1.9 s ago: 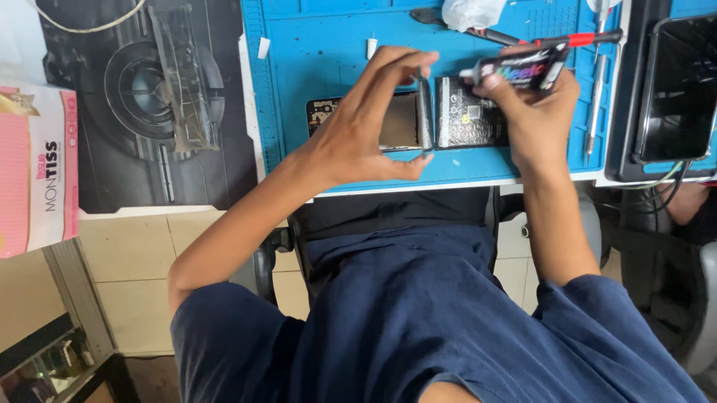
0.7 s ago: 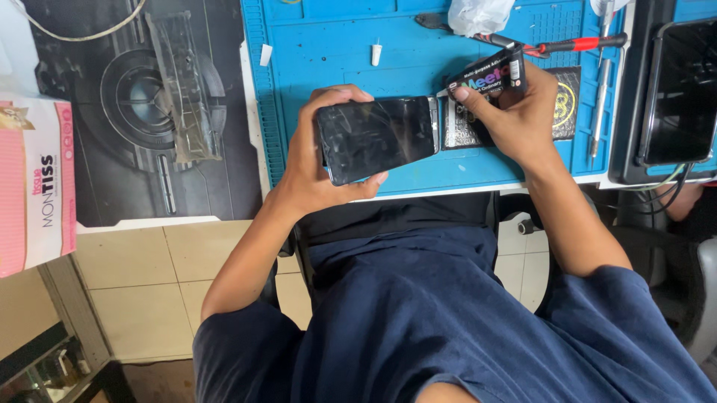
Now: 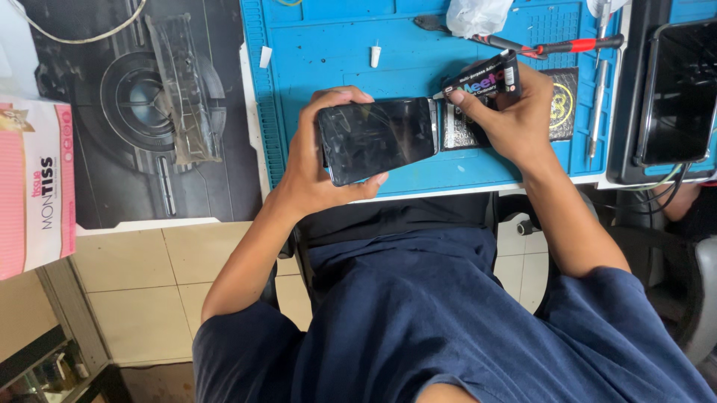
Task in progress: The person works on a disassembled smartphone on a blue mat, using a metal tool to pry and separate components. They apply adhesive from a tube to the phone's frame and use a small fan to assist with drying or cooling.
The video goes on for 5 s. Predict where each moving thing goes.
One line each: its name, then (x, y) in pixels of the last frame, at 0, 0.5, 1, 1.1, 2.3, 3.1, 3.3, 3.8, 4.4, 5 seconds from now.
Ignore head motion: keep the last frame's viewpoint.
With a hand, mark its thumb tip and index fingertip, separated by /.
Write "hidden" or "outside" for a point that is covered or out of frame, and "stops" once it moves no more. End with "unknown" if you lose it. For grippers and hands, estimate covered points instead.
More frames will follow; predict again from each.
right hand: (455, 94)/(466, 81) (456, 95)/(469, 82) (456, 96)/(467, 84) (455, 95)/(468, 84) (457, 96)/(469, 85) (457, 99)/(468, 87) (457, 100)/(469, 89) (456, 103)/(470, 93) (457, 107)/(472, 98) (457, 110)/(471, 101)

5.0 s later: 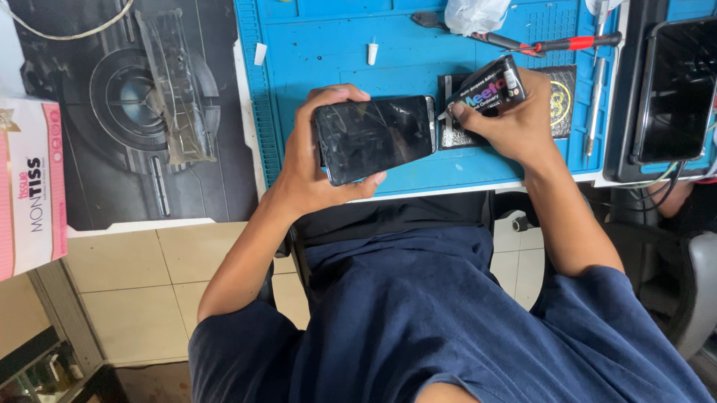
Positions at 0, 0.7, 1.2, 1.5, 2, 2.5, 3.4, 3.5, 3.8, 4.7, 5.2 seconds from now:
black Meeto adhesive tube: (488, 90) (487, 93) (487, 96) (487, 96) (484, 99) (484, 105) (484, 106) (480, 111) (479, 113) (477, 115) (476, 118)
right hand: (456, 106)/(471, 97) (456, 113)/(470, 104) (456, 115)/(469, 106) (456, 117)/(469, 107) (455, 121)/(469, 107) (455, 125)/(470, 109) (455, 131)/(466, 111) (454, 132)/(465, 114) (454, 134)/(465, 116) (452, 140)/(463, 122) (452, 142)/(462, 123)

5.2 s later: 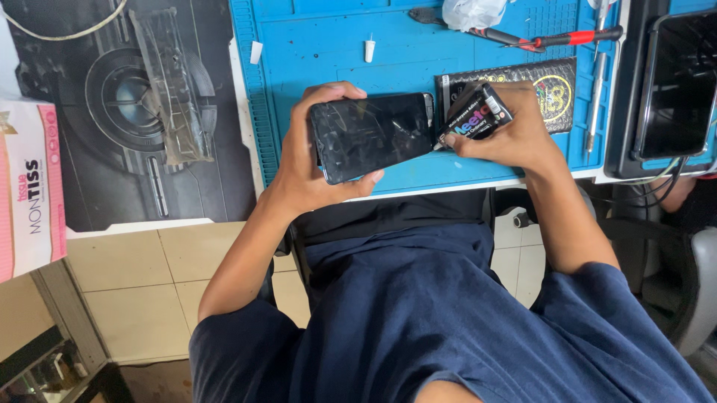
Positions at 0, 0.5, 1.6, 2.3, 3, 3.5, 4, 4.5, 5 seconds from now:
black Meeto adhesive tube: (477, 115) (479, 114) (550, 57) (519, 89) (504, 76) (493, 66) stops
small white tube cap: (369, 50) (369, 50) (369, 50) (369, 50) (366, 61) (567, 113) (527, 128) stops
right hand: (452, 140)/(462, 120) (453, 137)/(465, 119) (524, 64)/(530, 53) (526, 99)/(537, 65) (376, 57)/(365, 49) (567, 110)/(579, 104) (526, 133)/(535, 132) (526, 131)/(535, 128) (524, 129)/(534, 126)

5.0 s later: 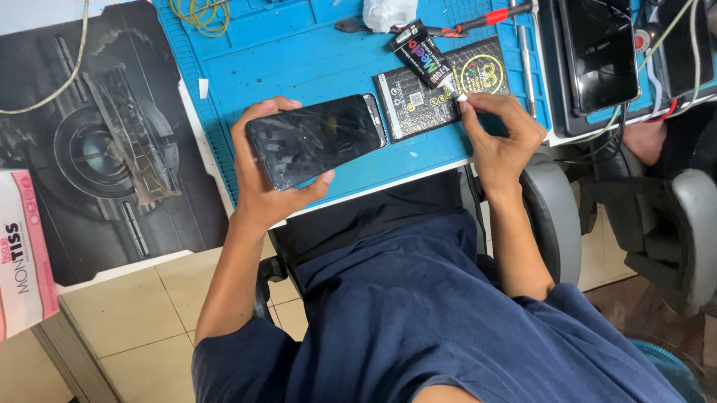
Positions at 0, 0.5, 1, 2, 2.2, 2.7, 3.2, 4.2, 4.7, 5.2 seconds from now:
black Meeto adhesive tube: (421, 55) (421, 55) (421, 55) (421, 55) (421, 55) (421, 55) (412, 48) (396, 47) stops
small white tube cap: (462, 98) (464, 101) (462, 101) (465, 100) (464, 99) (464, 99) (457, 92) hidden hidden (424, 69)
right hand: (465, 104)/(472, 98) (466, 105)/(474, 103) (466, 105)/(473, 102) (468, 104)/(474, 99) (468, 104)/(474, 99) (466, 103)/(473, 98) (459, 95)/(464, 80) (437, 75)/(425, 50) (439, 75)/(427, 50) (438, 66)/(425, 43)

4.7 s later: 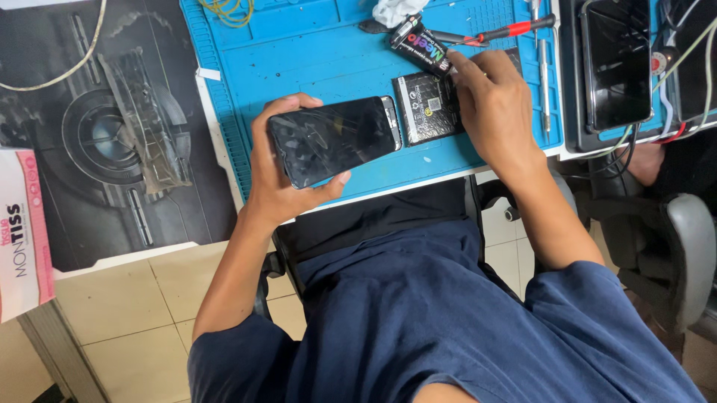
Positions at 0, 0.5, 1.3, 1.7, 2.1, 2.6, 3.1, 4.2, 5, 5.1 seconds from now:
black Meeto adhesive tube: (421, 46) (421, 42) (420, 48) (405, 58) (405, 44) stops
small white tube cap: hidden (453, 72) (447, 68) (443, 66) (444, 35) stops
black packet with yellow logo: (450, 100) (450, 100) (450, 100) (450, 100) (450, 100) (463, 94) (499, 56) stops
right hand: (460, 79)/(451, 53) (460, 70)/(451, 47) (459, 61)/(446, 41) (447, 69)/(444, 40) (458, 67)/(460, 30) (424, 139)/(419, 103) (432, 111)/(399, 85) (435, 143)/(402, 119) (434, 137)/(405, 109) (434, 135)/(404, 103)

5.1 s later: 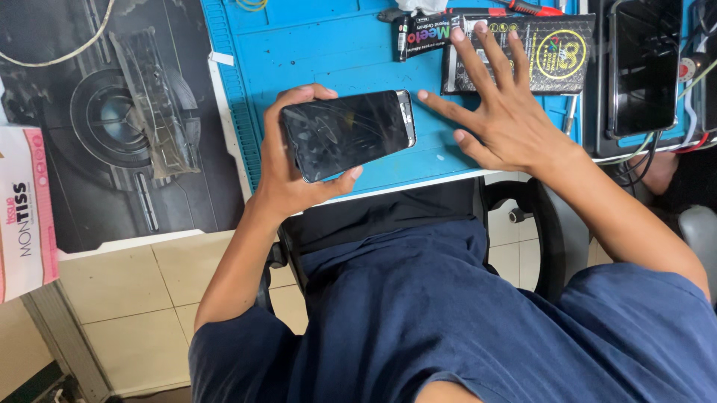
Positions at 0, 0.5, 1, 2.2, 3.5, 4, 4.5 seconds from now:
right hand: (449, 133)/(420, 98) (441, 130)/(410, 100) (441, 130)/(411, 102) (447, 135)/(413, 109) (445, 142)/(410, 119) (449, 151)/(418, 126) (449, 160)/(417, 133)

